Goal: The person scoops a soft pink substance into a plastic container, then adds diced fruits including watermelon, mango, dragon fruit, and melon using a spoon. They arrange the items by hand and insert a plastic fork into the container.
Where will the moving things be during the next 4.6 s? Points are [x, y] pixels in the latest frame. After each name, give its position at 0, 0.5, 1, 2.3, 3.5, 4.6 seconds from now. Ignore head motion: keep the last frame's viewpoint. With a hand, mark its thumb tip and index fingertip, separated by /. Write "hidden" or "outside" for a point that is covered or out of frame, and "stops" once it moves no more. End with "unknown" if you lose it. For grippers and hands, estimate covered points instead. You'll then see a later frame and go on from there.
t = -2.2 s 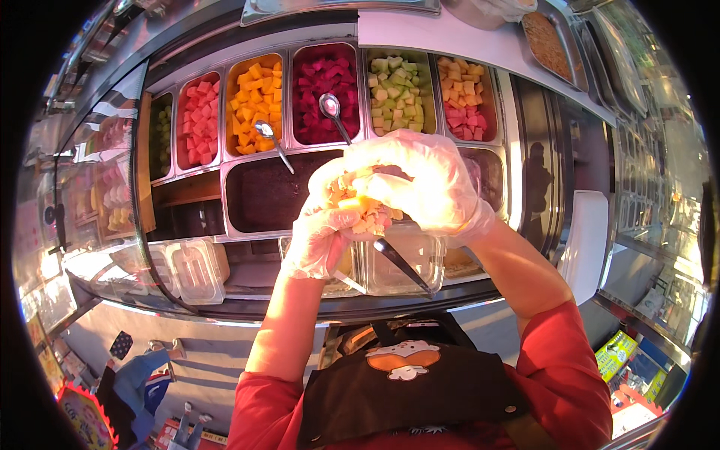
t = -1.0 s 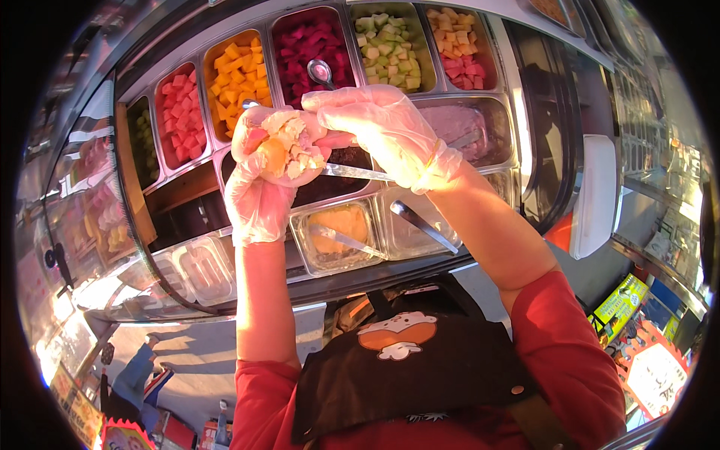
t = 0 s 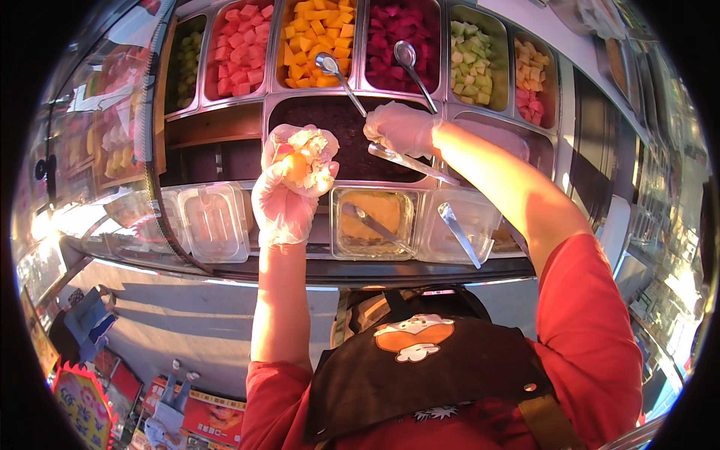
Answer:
soft dough wrapper filled with fruit: [304, 161] [328, 153] [409, 126] [409, 112] [351, 137] [326, 149]
long metal spoon: [412, 69] [412, 69] [412, 69] [412, 69] [411, 65] [392, 79]
green melon cube: hidden hidden hidden [411, 95] [357, 127] [330, 137]
left hand: [279, 169]/[287, 136] [313, 162]/[322, 117] [384, 123]/[392, 97] [365, 89]/[397, 78] [302, 105]/[349, 105] [266, 121]/[323, 116]
right hand: [376, 145]/[375, 139] [353, 163]/[351, 153] [481, 89]/[471, 80] [452, 69]/[451, 67] [412, 82]/[430, 84] [408, 100]/[410, 99]

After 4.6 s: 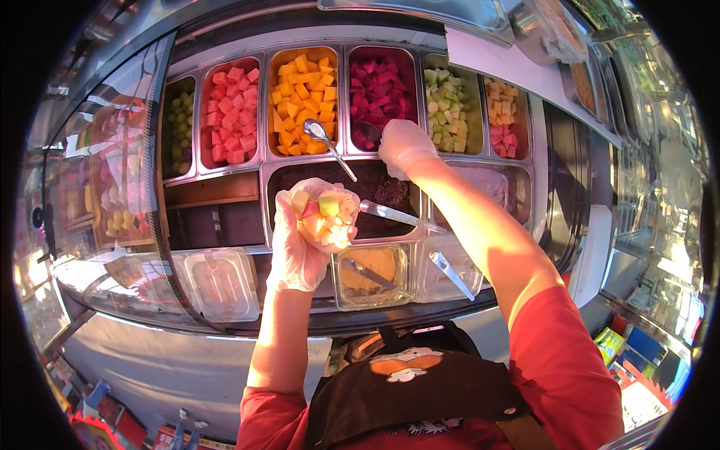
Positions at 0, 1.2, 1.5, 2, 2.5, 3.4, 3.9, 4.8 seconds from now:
soft dough wrapper filled with fruit: [326, 218] [328, 165] [313, 175] [315, 206] [326, 191] [285, 157] [234, 222] [242, 206]
long metal spoon: [375, 135] [342, 142] [409, 121] [390, 132] [405, 146] [342, 145] hidden hidden
long metal spoon: [326, 144] [326, 144] [326, 144] [326, 144] [326, 144] [326, 144] [326, 144] [324, 123]
green melon cube: [328, 207] [333, 152] [316, 161] [317, 192] [321, 176] [282, 141] [234, 211] [243, 196]
dragon fruit cube: hidden [311, 154] [295, 165] [296, 199] [301, 185] [261, 142] [217, 212] [226, 197]
dragon fruit cube: hidden hidden hidden hidden [377, 123] [300, 160] [245, 237] [248, 231]
left hand: [270, 197]/[319, 186] [274, 146]/[312, 128] [257, 167]/[293, 140] [258, 209]/[288, 176] [270, 202]/[294, 169] [229, 164]/[259, 136] [190, 224]/[214, 198] [198, 204]/[227, 177]
right hand: [392, 155]/[393, 153] [382, 188]/[378, 141] [418, 136]/[421, 140] [404, 151]/[407, 153] [432, 176]/[417, 175] [350, 207]/[368, 167] [364, 125]/[387, 130] [338, 119]/[345, 120]

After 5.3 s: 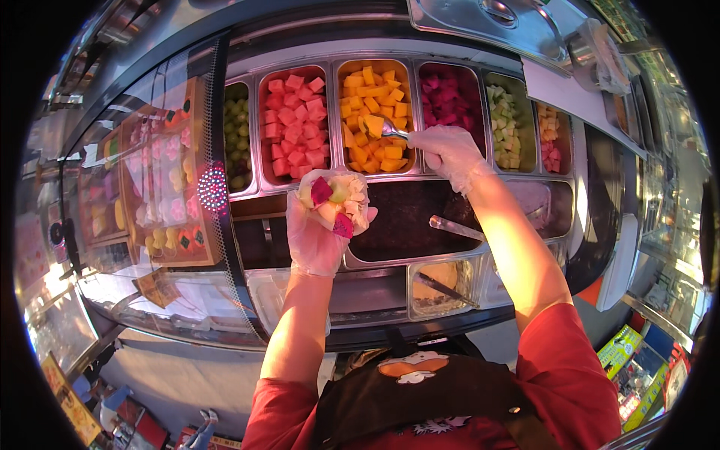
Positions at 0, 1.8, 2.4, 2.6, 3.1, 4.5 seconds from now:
soft dough wrapper filled with fruit: [335, 204] [360, 173] [376, 147] [358, 180] [320, 214] [312, 211]
long metal spoon: [399, 133] [399, 124] [419, 102] [402, 137] hidden hidden
green melon cube: [339, 192] [369, 160] [380, 128] [363, 162] hidden hidden
dragon fruit cube: [321, 191] [358, 150] [365, 120] [349, 155] [309, 195] [307, 189]
dragon fruit cube: [343, 225] [361, 193] [378, 164] [361, 200] [326, 235] [316, 235]
mango cube: [375, 125] [376, 176] [391, 142] [373, 177] [335, 213] [328, 210]
mango cube: hidden [371, 112] [354, 149] [341, 183] [306, 224] [297, 222]
left hand: [288, 195]/[325, 170] [319, 145]/[355, 138] [325, 124]/[357, 113] [310, 159]/[344, 145] [271, 206]/[308, 188] [265, 200]/[301, 180]
right hand: [415, 139]/[429, 156] [429, 144]/[421, 139] [436, 157]/[440, 128] [413, 134]/[421, 125] [300, 137]/[288, 130] [291, 152]/[277, 142]

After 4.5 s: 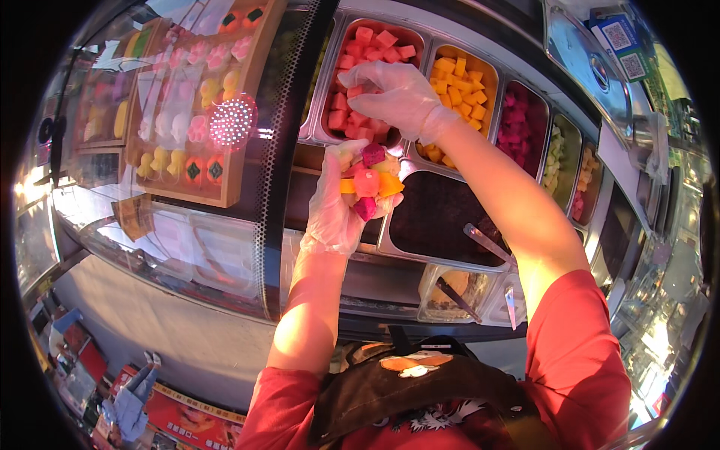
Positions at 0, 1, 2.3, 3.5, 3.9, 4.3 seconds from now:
soft dough wrapper filled with fruit: [369, 180] [368, 197] [421, 275] [452, 328] [462, 320] [465, 319]
dragon fruit cube: [372, 154] [372, 173] [430, 245] [462, 299] [469, 291] [474, 296]
dragon fruit cube: [366, 208] [362, 231] [409, 306] [427, 353] [434, 343] [440, 348]
mango cube: [389, 184] [390, 203] [445, 274] [463, 328] [469, 319] [474, 324]
mango cube: [348, 186] [340, 206] [390, 275] [417, 330] [424, 317] [435, 321]
watermelon cube: [366, 182] [361, 212] [407, 289] [427, 340] [434, 331] [442, 335]
watermelon cube: hidden [352, 192] [405, 260] [434, 316] [442, 307] [450, 311]
green grape: hidden hidden [421, 272] [441, 329] [448, 321] [454, 325]
left hand: [322, 150]/[364, 142] [318, 171]/[362, 162] [380, 237]/[425, 229] [416, 298]/[461, 282] [432, 286]/[463, 273] [444, 286]/[475, 277]
right hand: [363, 107]/[349, 91] [309, 72]/[310, 68] [480, 268]/[460, 243] [528, 262]/[514, 258] [536, 264]/[523, 250] [513, 274]/[498, 263]

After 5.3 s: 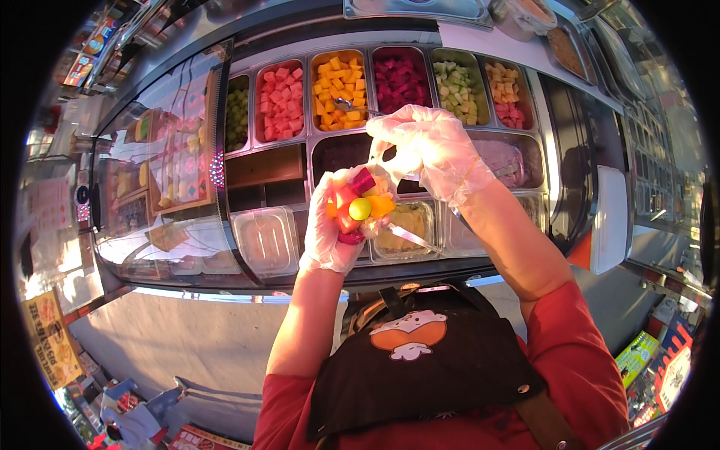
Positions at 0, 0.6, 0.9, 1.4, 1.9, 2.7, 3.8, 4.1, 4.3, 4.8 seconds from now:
soft dough wrapper filled with fruit: [361, 204] [385, 189] [382, 199] [387, 211] [383, 206] [380, 217] [353, 211] [363, 218] [381, 218] [369, 217]
dragon fruit cube: [362, 181] [372, 177] [375, 176] [386, 194] [381, 191] hidden hidden hidden hidden hidden
dragon fruit cube: [351, 236] [363, 233] [370, 231] [364, 238] [362, 240] [361, 239] [351, 243] [360, 250] [378, 252] [377, 241]
mango cube: [380, 206] [404, 192] [402, 201] [404, 223] [401, 225] hidden hidden [383, 210] [396, 211] [380, 195]
mango cube: [332, 208] [344, 206] [351, 205] hidden hidden hidden hidden hidden hidden hidden
green grape: [360, 208] hidden hidden hidden hidden [391, 224] hidden hidden hidden hidden
left hand: [325, 173]/[359, 166] [394, 180]/[386, 163] [360, 171]/[381, 167] [356, 185]/[381, 178] [357, 180]/[392, 177] [367, 186]/[387, 182] [302, 193]/[356, 167] [331, 216]/[355, 176] [348, 214]/[368, 181] [340, 208]/[352, 176]
right hand: [379, 130]/[382, 133] [379, 229]/[362, 223] [363, 254]/[340, 244] [365, 173]/[371, 172] [362, 119]/[354, 128] [367, 191]/[373, 178] [385, 245]/[359, 242] [420, 213]/[418, 197] [408, 198]/[402, 198] [395, 251]/[393, 230]

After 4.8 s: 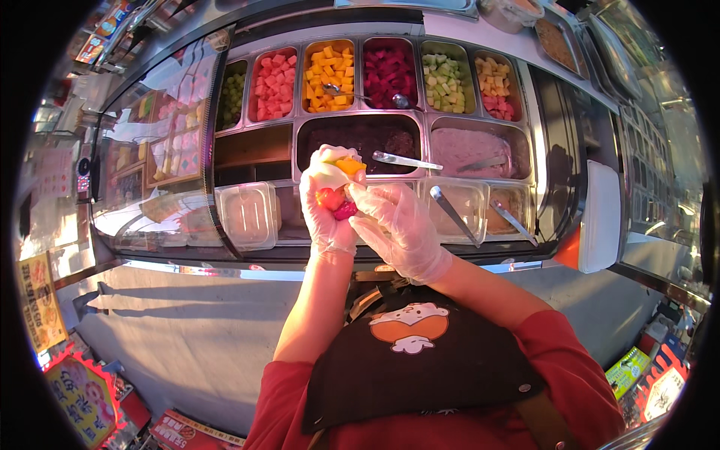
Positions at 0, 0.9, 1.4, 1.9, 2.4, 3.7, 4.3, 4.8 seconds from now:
soft dough wrapper filled with fruit: [335, 183] [318, 174] [314, 173] [321, 178] [306, 188] [316, 170] [308, 173] [337, 188]
dragon fruit cube: [344, 210] [321, 187] [321, 183] hidden hidden [326, 186] [326, 184] [339, 206]
mango cube: [350, 165] [334, 162] [332, 158] [348, 169] [331, 174] [336, 162] [326, 159] hidden
left hand: [308, 173]/[326, 148] [285, 158]/[310, 143] [289, 159]/[314, 146] [296, 166]/[327, 153] [279, 176]/[311, 161] [273, 170]/[303, 137] [279, 176]/[291, 145] [307, 189]/[324, 155]
right hand: [360, 219]/[355, 194] [335, 165]/[346, 159] [325, 195]/[331, 181] [316, 219]/[303, 206] [323, 227]/[306, 201] [347, 187]/[356, 182] [384, 158]/[381, 168] [364, 160]/[360, 159]

